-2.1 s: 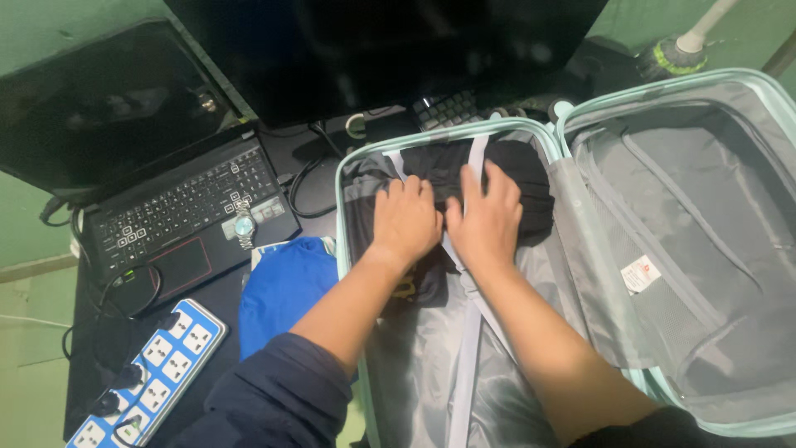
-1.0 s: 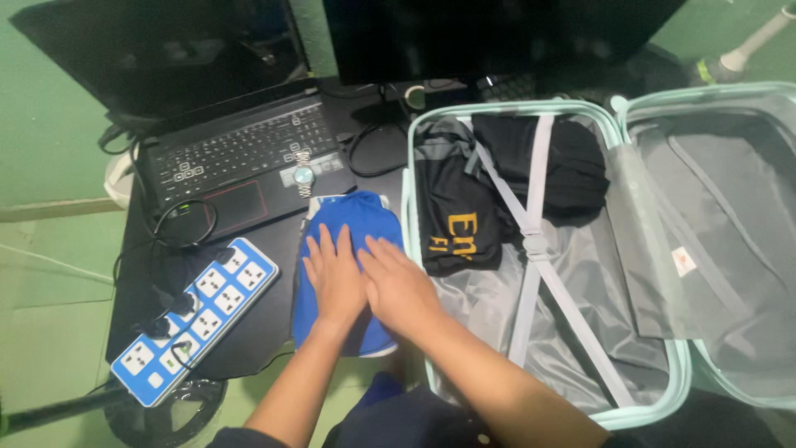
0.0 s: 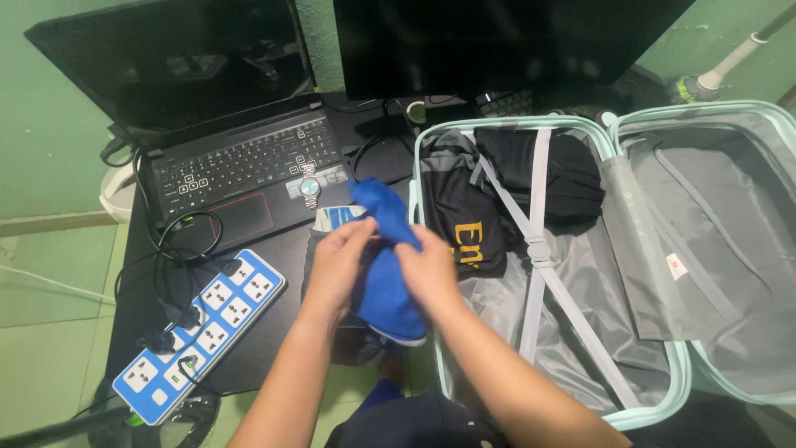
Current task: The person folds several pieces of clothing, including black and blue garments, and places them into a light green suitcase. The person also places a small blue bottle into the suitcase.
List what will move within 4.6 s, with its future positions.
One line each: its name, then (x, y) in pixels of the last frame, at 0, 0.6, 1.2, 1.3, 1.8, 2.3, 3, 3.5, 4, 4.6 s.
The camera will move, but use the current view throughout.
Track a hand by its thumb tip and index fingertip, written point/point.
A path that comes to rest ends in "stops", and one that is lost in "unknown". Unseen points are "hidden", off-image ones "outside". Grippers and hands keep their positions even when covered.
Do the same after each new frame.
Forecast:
blue shorts with white stripes: (386, 264) (400, 240) (430, 235) (435, 237) (428, 235) (447, 257) (432, 243) (460, 256) (456, 244) (454, 242)
left hand: (370, 225)/(381, 227) (375, 244)/(360, 232) (401, 212)/(429, 211) (405, 214)/(427, 211) (400, 200)/(390, 193) (424, 208)/(411, 141) (402, 176)/(429, 179) (441, 231)/(441, 211) (423, 221)/(424, 209) (414, 216)/(416, 200)
right hand: (399, 247)/(398, 229) (412, 232)/(404, 215) (482, 188)/(436, 188) (493, 183)/(452, 181) (466, 211)/(466, 190) (457, 227)/(441, 205) (532, 228)/(483, 226) (518, 247)/(510, 228) (526, 234)/(516, 220) (525, 223)/(512, 215)

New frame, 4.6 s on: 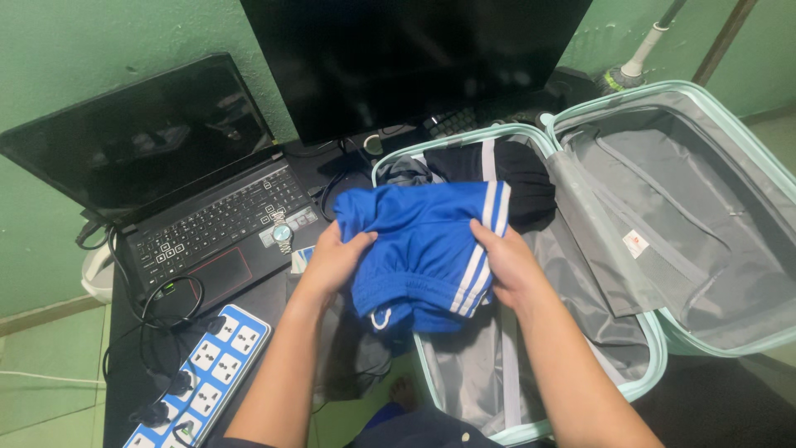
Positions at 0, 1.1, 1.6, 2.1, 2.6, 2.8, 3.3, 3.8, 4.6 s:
blue shorts with white stripes: (420, 254) (402, 194) (378, 210) (415, 226) (419, 233) (423, 228) (428, 230) (433, 238) (523, 231)
left hand: (373, 235)/(373, 221) (414, 202)/(408, 189) (341, 187)/(368, 176) (405, 209)/(415, 192) (408, 225)/(418, 209) (409, 228)/(416, 203) (402, 221)/(416, 202) (422, 236)/(429, 218) (534, 231)/(533, 201)
right hand: (473, 223)/(462, 217) (406, 252)/(403, 215) (416, 238)/(440, 185) (424, 240)/(423, 215) (434, 235)/(427, 215) (440, 228)/(431, 214) (476, 202)/(429, 224) (459, 235)/(446, 215) (539, 220)/(527, 211)

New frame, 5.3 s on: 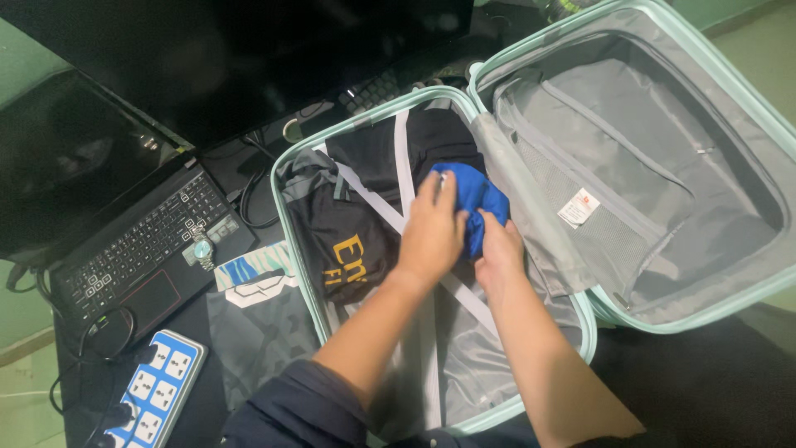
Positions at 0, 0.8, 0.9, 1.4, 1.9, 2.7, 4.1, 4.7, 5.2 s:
blue shorts with white stripes: (473, 205) (477, 211) (471, 210) (462, 203) (471, 216) (465, 196) (484, 229) stops
dark gray shirt with white print: (259, 336) (259, 336) (259, 336) (259, 336) (259, 336) (259, 336) (259, 336) (234, 349) (216, 350)
left hand: (461, 219)/(447, 177) (479, 223)/(467, 187) (475, 237)/(455, 182) (464, 233)/(454, 198) (450, 227)/(449, 188) (465, 234)/(457, 188) (255, 350)/(224, 321) (269, 378)/(235, 336) (162, 329)/(171, 308)
right hand: (480, 209)/(481, 204) (481, 215)/(485, 219) (480, 215)/(493, 214) (463, 214)/(470, 170) (471, 209)/(500, 194) (472, 213)/(475, 186) (261, 354)/(276, 322) (269, 345)/(286, 327) (241, 340)/(268, 315)

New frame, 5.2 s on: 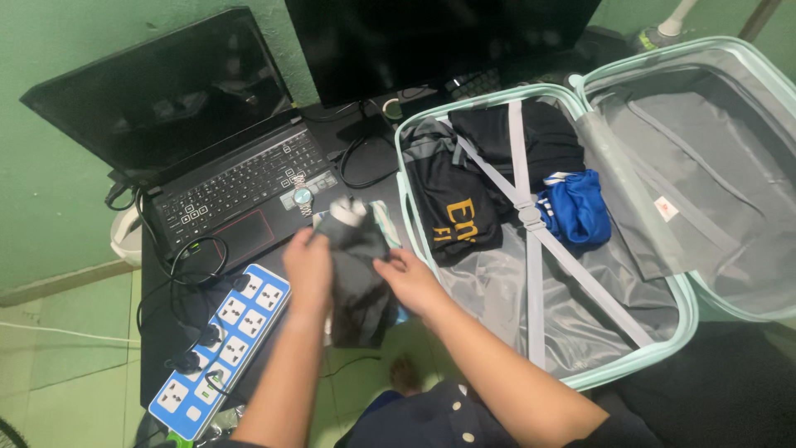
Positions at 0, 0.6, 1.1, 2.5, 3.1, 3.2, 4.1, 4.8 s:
dark gray shirt with white print: (354, 271) (403, 224) (472, 223) (460, 215) (451, 231) (432, 201) (516, 171) (531, 201)
left hand: (325, 237)/(327, 224) (377, 197)/(400, 178) (456, 154)/(481, 165) (436, 188)/(449, 159) (452, 197)/(443, 163) (400, 143)/(394, 130) (510, 131)/(507, 113) (552, 161)/(552, 139)
right hand: (380, 264)/(391, 252) (455, 204)/(439, 183) (521, 191)/(512, 178) (544, 162)/(499, 163) (504, 145)/(472, 150) (511, 139)/(481, 143) (563, 94)/(573, 69) (603, 145)/(593, 123)

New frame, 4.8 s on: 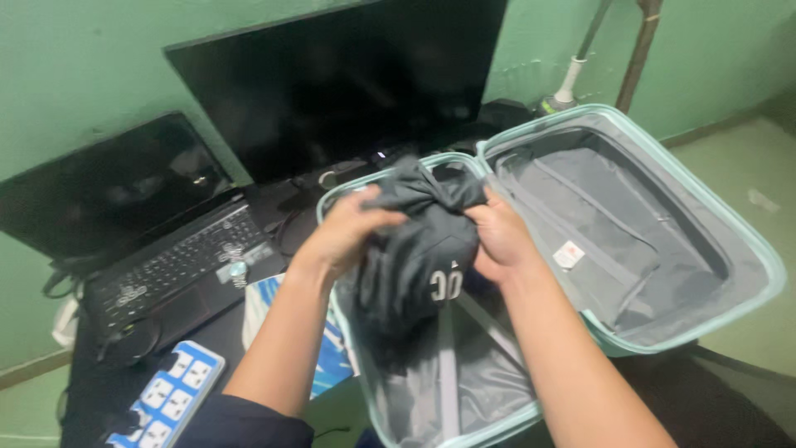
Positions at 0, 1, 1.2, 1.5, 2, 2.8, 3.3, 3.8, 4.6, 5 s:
dark gray shirt with white print: (417, 249) (436, 253) (441, 249) (435, 244) (429, 241) (433, 233) (442, 224) (451, 221) (453, 218) (472, 212)
left hand: (405, 215)/(410, 196) (456, 222)/(453, 196) (444, 214)/(449, 198) (430, 206)/(432, 177) (432, 223)/(431, 197) (419, 202)/(418, 174) (427, 200)/(423, 158) (436, 217)/(445, 175) (430, 190)/(421, 155) (433, 199)/(434, 167)
right hand: (454, 198)/(444, 181) (475, 201)/(454, 192) (493, 178)/(466, 163) (458, 220)/(441, 193) (457, 206)/(442, 179) (458, 206)/(452, 169) (466, 197)/(463, 176) (495, 191)/(462, 173) (479, 190)/(473, 156) (541, 184)/(481, 151)

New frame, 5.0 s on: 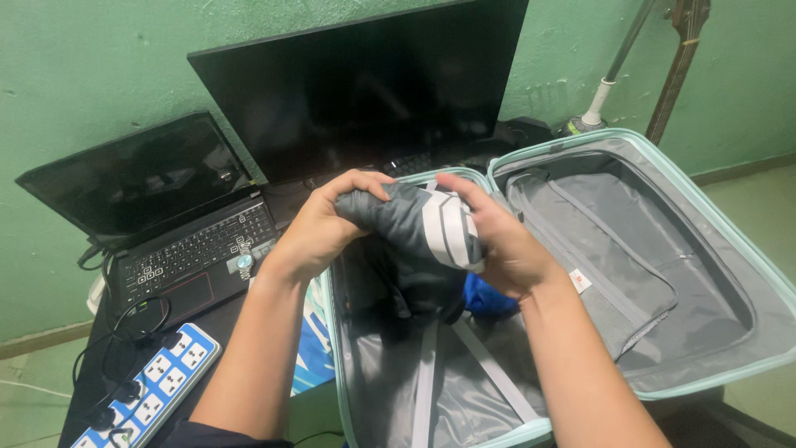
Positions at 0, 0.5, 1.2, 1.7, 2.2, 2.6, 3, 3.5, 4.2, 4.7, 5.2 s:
dark gray shirt with white print: (417, 243) (399, 256) (419, 237) (415, 239) (432, 241) (435, 236) (423, 277) (378, 309) (367, 344) (360, 362) (338, 316)
white and blue patterned garment: (311, 342) (311, 342) (311, 342) (311, 342) (311, 342) (311, 342) (311, 342) (311, 342) (311, 342) (311, 342) (187, 311)
left hand: (384, 226)/(386, 195) (384, 241)/(398, 209) (389, 236)/(387, 182) (384, 225)/(387, 186) (382, 243)/(396, 194) (387, 227)/(392, 200) (382, 269)/(409, 229) (358, 284)/(374, 248) (366, 307)/(353, 282) (352, 290)/(346, 276) (249, 304)/(228, 297)
right hand: (477, 223)/(435, 183) (444, 228)/(434, 193) (456, 231)/(453, 196) (464, 225)/(458, 193) (466, 224)/(444, 219) (455, 248)/(448, 204) (438, 260)/(412, 238) (371, 314)/(376, 292) (370, 355)/(378, 299) (361, 329)/(366, 283) (245, 294)/(261, 277)

